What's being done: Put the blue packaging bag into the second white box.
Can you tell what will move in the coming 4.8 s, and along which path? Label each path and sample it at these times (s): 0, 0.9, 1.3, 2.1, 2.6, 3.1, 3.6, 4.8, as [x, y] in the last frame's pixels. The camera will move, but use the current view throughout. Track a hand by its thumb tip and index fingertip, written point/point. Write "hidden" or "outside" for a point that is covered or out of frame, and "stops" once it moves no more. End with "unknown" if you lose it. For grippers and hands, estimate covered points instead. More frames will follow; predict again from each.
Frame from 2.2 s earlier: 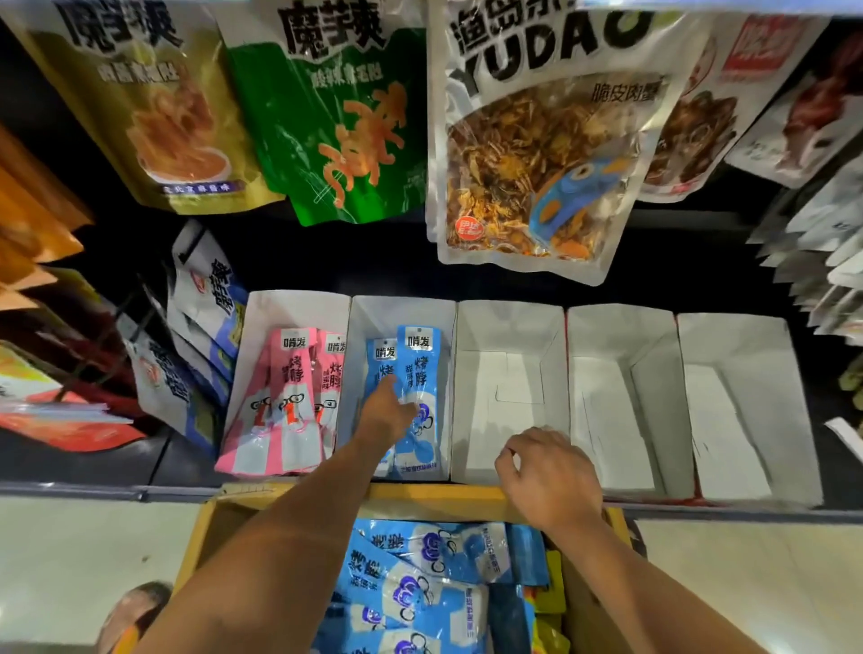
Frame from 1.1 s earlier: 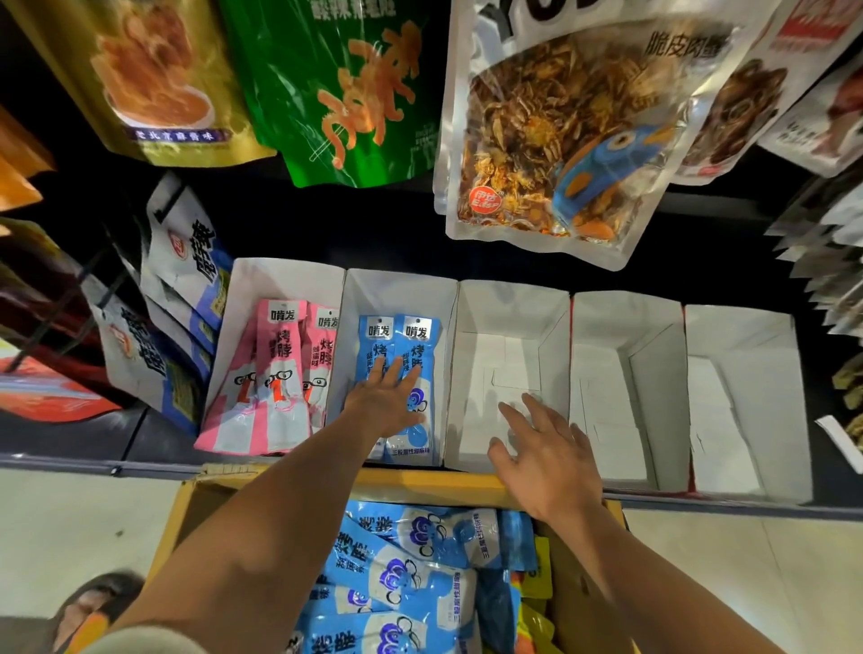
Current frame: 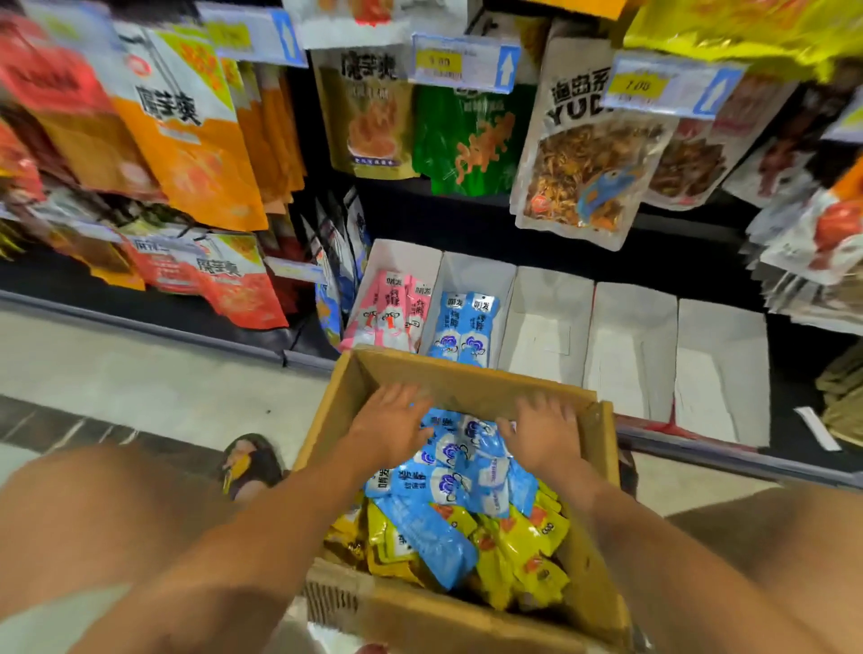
blue snack packet: [426, 537] [414, 531] [417, 517] [359, 451] [324, 450] [312, 457] [336, 431] [396, 326]
blue snack packet: [438, 487] [438, 487] [438, 487] [438, 487] [438, 487] [433, 468] [440, 447] [437, 345]
left hand: [429, 426]/[428, 391] [376, 524]/[372, 495] [372, 487]/[366, 515] [370, 449]/[373, 440] [332, 449]/[333, 440] [320, 454]/[321, 446] [347, 426]/[347, 416] [423, 326]/[417, 312]
right hand: [503, 419]/[520, 404] [435, 554]/[439, 526] [431, 516]/[441, 488] [444, 504]/[442, 481] [435, 515]/[425, 499] [432, 514]/[425, 480] [431, 457]/[434, 435] [439, 341]/[449, 310]

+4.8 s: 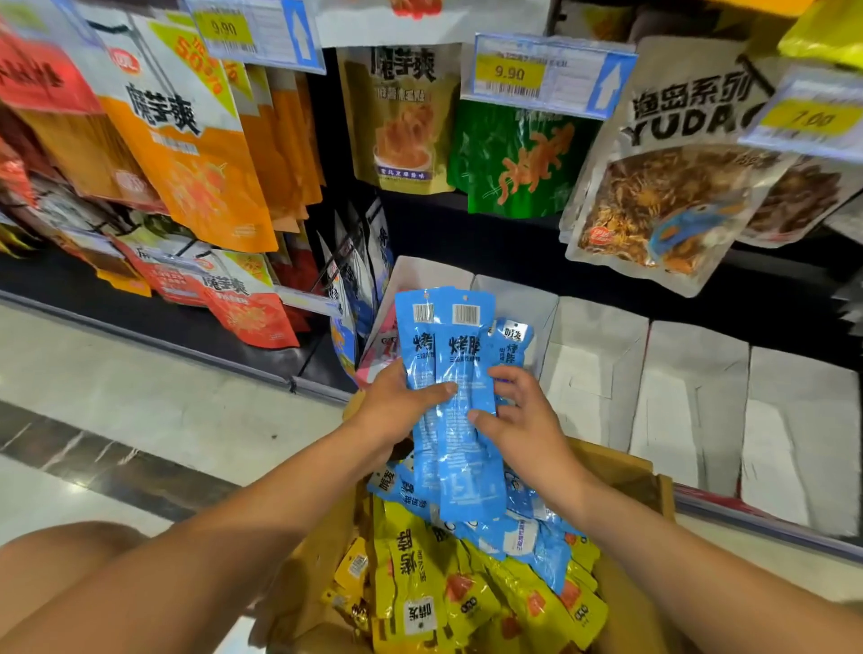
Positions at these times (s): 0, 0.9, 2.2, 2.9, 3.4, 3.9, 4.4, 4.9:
blue snack packet: [422, 391] [410, 401] [423, 317] [423, 294] [421, 295] [425, 300] [439, 305] [472, 319]
blue snack packet: [468, 405] [521, 409] [508, 368] [485, 344] [471, 357] [470, 356] hidden hidden
left hand: [454, 386]/[447, 365] [431, 380]/[435, 366] [435, 318]/[441, 290] [431, 292]/[437, 284] [429, 292]/[433, 286] [430, 294]/[435, 292] [437, 299]/[450, 291] [439, 307]/[445, 308]
right hand: [473, 410]/[487, 371] [518, 374]/[491, 374] [505, 374]/[502, 361] [483, 345]/[497, 341] [492, 362]/[490, 361] [482, 357]/[495, 342] [423, 320]/[457, 284] [446, 332]/[481, 293]

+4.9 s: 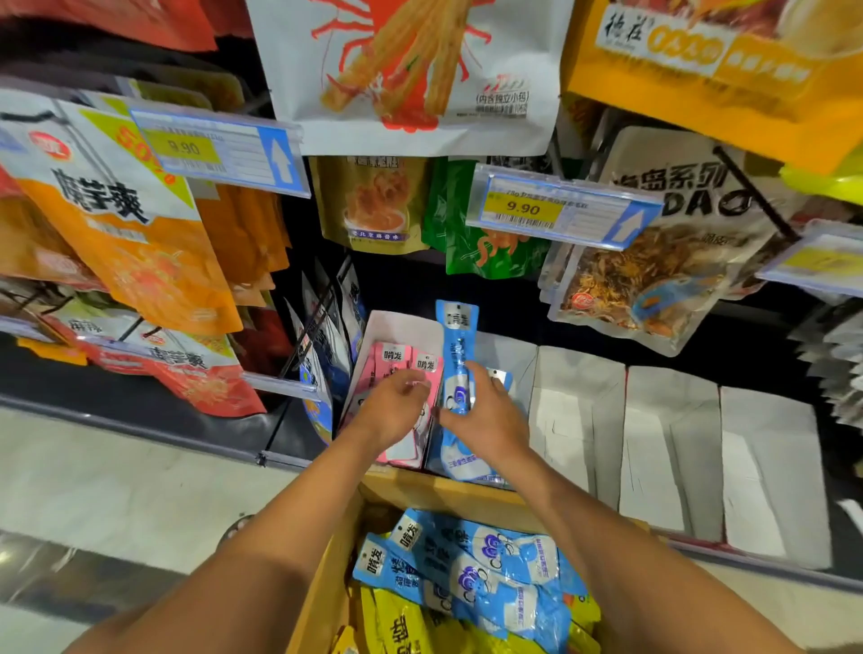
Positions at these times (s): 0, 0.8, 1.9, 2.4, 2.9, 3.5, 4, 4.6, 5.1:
blue snack packet: [460, 391] [490, 425] stops
blue snack packet: [479, 545] hidden [477, 548] [464, 558] [460, 574] [428, 501] [379, 439] [351, 409] [345, 423]
blue snack packet: [449, 584] [449, 584] [449, 584] [449, 584] [449, 584] [449, 584] [449, 584] [427, 581] [422, 584]
left hand: [425, 383]/[430, 379] [420, 488]/[409, 447] [384, 561]/[383, 501] [388, 583]/[388, 509] [388, 584]/[384, 502] [421, 531]/[421, 523] [371, 457]/[371, 457] [343, 420]/[342, 416] [339, 437]/[330, 445]
right hand: [434, 409]/[467, 361] [464, 435]/[493, 404] [487, 592]/[484, 575] [470, 593]/[474, 553] [472, 601]/[478, 568] [428, 573]/[434, 545] [445, 559]/[453, 528] [436, 599]/[433, 593] [420, 590]/[421, 590]

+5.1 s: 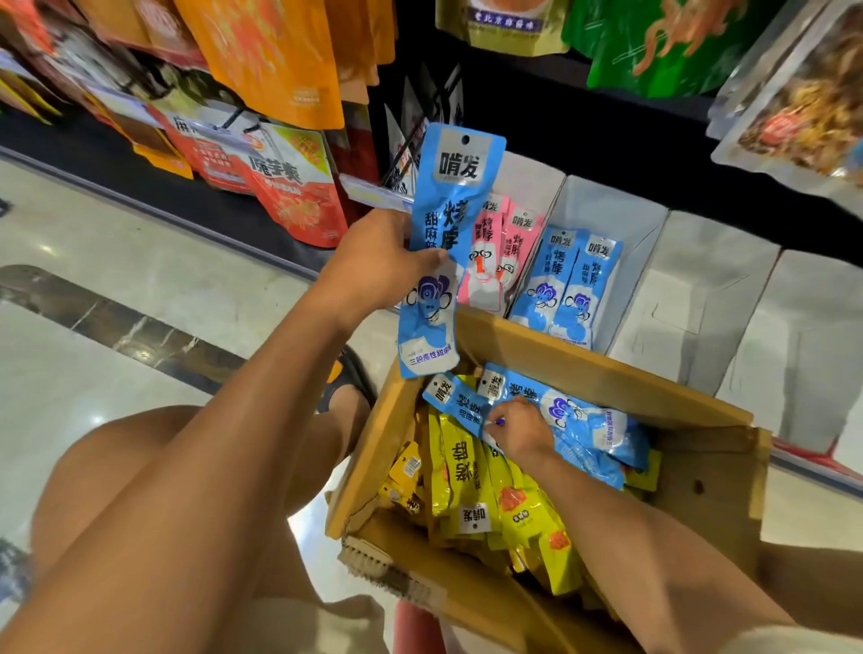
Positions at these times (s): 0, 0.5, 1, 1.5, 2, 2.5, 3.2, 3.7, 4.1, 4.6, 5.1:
blue snack packet: [441, 251] [445, 251] [464, 247] [533, 278] [558, 309] [557, 304] [539, 211] [518, 196] [507, 193] [513, 205] [571, 215]
blue snack packet: [488, 422] [496, 433] [553, 402] [688, 311] [637, 319] [624, 311] [643, 270] [562, 270] [549, 278] stops
left hand: [444, 248]/[432, 258] [450, 243]/[438, 253] [472, 234]/[461, 243] [557, 234]/[550, 242] [573, 264]/[588, 256] [603, 299]/[595, 262] [534, 190]/[556, 177] [509, 176]/[533, 172] [498, 175]/[517, 169] [504, 185]/[521, 179] [553, 202]/[573, 192]
right hand: [486, 426]/[486, 426] [504, 415]/[507, 414] [574, 381]/[559, 371] [729, 314]/[727, 297] [685, 310]/[673, 296] [659, 324]/[650, 312] [667, 289]/[666, 289] [578, 288]/[582, 278] [568, 300]/[564, 300] [559, 285]/[570, 268] [582, 231]/[605, 200]

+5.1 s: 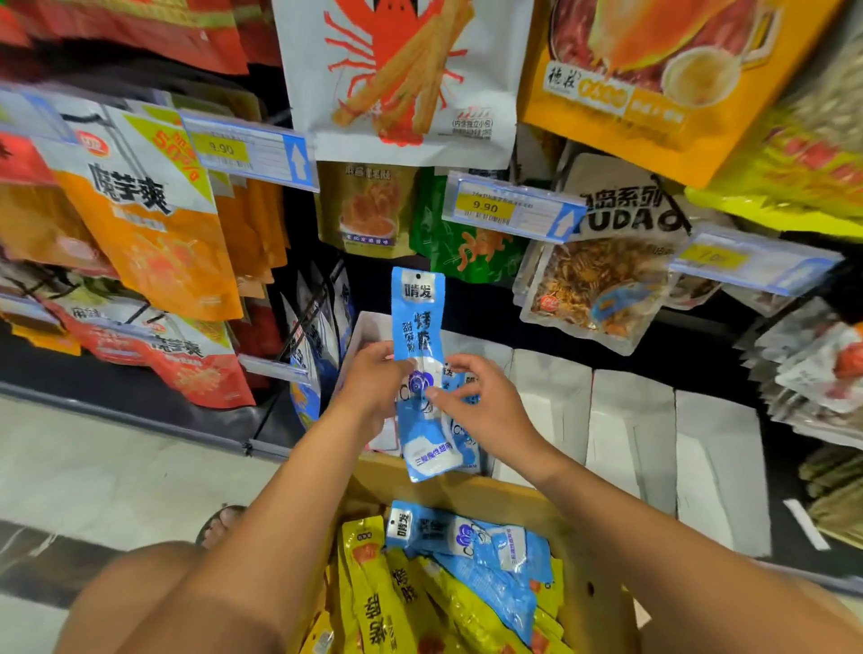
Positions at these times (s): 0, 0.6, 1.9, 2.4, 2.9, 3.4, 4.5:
blue snack packet: [423, 375] [451, 394] [467, 413] [466, 414] [474, 426] stops
left hand: [411, 366]/[424, 357] [427, 371]/[427, 367] [420, 497]/[406, 444] [420, 490]/[405, 444] [429, 499]/[423, 454] [425, 502]/[423, 451] [407, 448]/[394, 444]
right hand: [430, 388]/[445, 362] [435, 415]/[461, 373] [450, 431]/[474, 418] [461, 426]/[480, 405] [508, 479]/[507, 472] [481, 553]/[480, 525] [487, 565]/[498, 549]

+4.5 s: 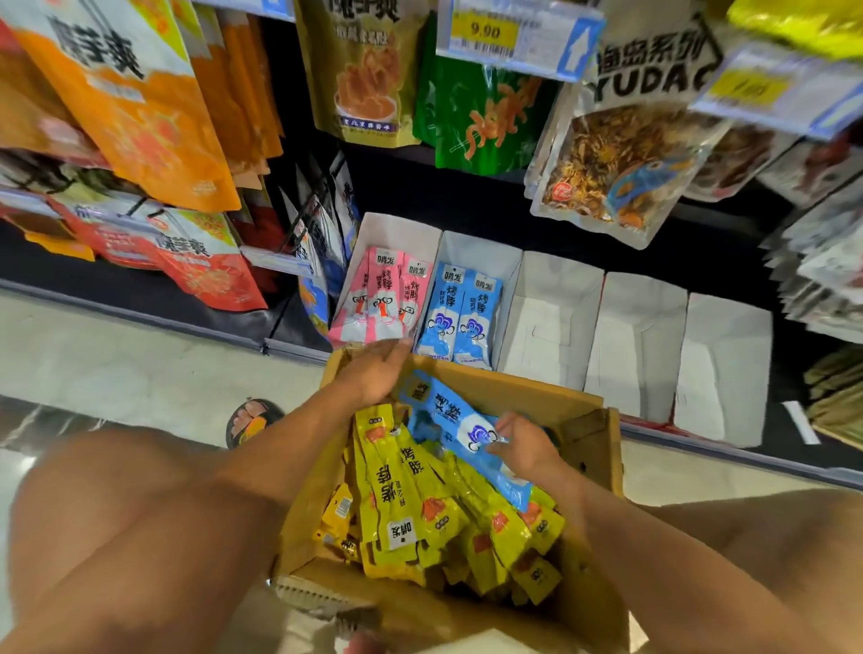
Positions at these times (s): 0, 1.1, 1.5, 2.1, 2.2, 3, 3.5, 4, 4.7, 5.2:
blue snack packet: [458, 421] [392, 318] [386, 310] [382, 303] [382, 303] [382, 309] [430, 338] [438, 329] [410, 314] [386, 295]
blue snack packet: [485, 468] [485, 468] [475, 452] [465, 465] [466, 467] [487, 380] [479, 326] [460, 321] [487, 315] [469, 298]
left hand: [410, 338]/[399, 338] [401, 329]/[400, 320] [393, 320]/[392, 313] [391, 315]/[376, 323] [390, 316]/[382, 319] [398, 312]/[395, 301] [438, 333]/[444, 325] [454, 317]/[458, 310] [423, 314]/[414, 301] [394, 292]/[393, 285]
right hand: [487, 446]/[498, 433] [484, 412]/[482, 413] [488, 462]/[492, 443] [482, 466]/[483, 453] [482, 464]/[482, 460] [504, 375]/[512, 378] [493, 332]/[499, 335] [480, 325]/[475, 306] [503, 324]/[504, 324] [485, 308]/[482, 303]

